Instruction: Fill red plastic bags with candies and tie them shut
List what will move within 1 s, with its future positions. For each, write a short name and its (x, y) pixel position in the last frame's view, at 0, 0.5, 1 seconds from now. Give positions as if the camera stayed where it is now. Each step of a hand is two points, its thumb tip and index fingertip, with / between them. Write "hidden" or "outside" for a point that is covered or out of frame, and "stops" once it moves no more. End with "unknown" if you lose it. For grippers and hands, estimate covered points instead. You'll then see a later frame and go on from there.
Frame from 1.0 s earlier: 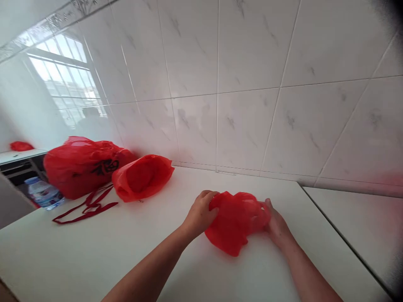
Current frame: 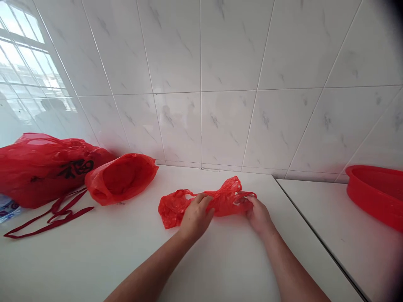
left hand: (211, 208)/(213, 198) (217, 194)/(219, 192) (182, 195)/(183, 192)
right hand: (245, 196)/(240, 196) (248, 191)/(241, 191) (271, 184)/(274, 189)

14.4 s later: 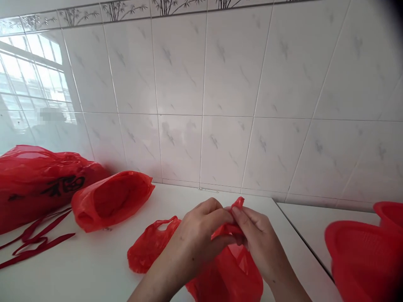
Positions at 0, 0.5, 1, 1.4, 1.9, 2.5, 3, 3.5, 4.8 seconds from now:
red plastic candy bag: (227, 273) (221, 271) (222, 278) (230, 272) (229, 271) (233, 271) (232, 272) (226, 270) (233, 264)
left hand: (226, 236)/(235, 236) (216, 220)/(215, 227) (216, 230)/(218, 239) outside (207, 231)/(203, 240) (207, 211)/(206, 216) (224, 239)/(223, 229) (218, 233)/(219, 232) (234, 271)/(233, 249)
right hand: (233, 206)/(225, 225) (230, 229)/(221, 223) (233, 211)/(225, 209) (239, 219)/(233, 211) (234, 232)/(225, 233) (225, 230)/(215, 226) (220, 232)/(222, 236) (223, 232)/(223, 235) (230, 223)/(231, 225)

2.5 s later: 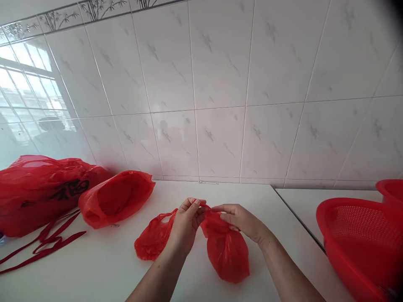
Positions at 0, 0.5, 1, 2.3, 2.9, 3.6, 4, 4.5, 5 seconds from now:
red plastic candy bag: (227, 250) (226, 252) (223, 251) (230, 246) (215, 236) hidden hidden hidden hidden
crumpled red plastic bag: (154, 237) (154, 237) (154, 237) (154, 237) (154, 237) (154, 237) (154, 237) (202, 218) (209, 217)
left hand: (201, 200)/(201, 205) (219, 224)/(218, 216) (215, 220)/(216, 219) (231, 251)/(229, 233) (200, 222)/(206, 218) unknown
right hand: (219, 216)/(211, 214) (215, 218)/(217, 222) (218, 218)/(219, 221) (227, 210)/(228, 212) (233, 212)/(234, 215) (231, 214)/(232, 215) (231, 215)/(231, 217) (222, 212)/(220, 212) (223, 222)/(221, 213)

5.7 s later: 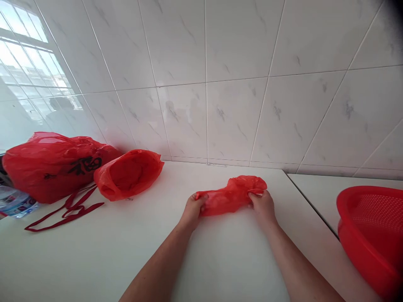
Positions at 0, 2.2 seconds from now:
crumpled red plastic bag: (229, 197) (234, 211)
left hand: (208, 197)/(203, 203) (210, 209)/(217, 203)

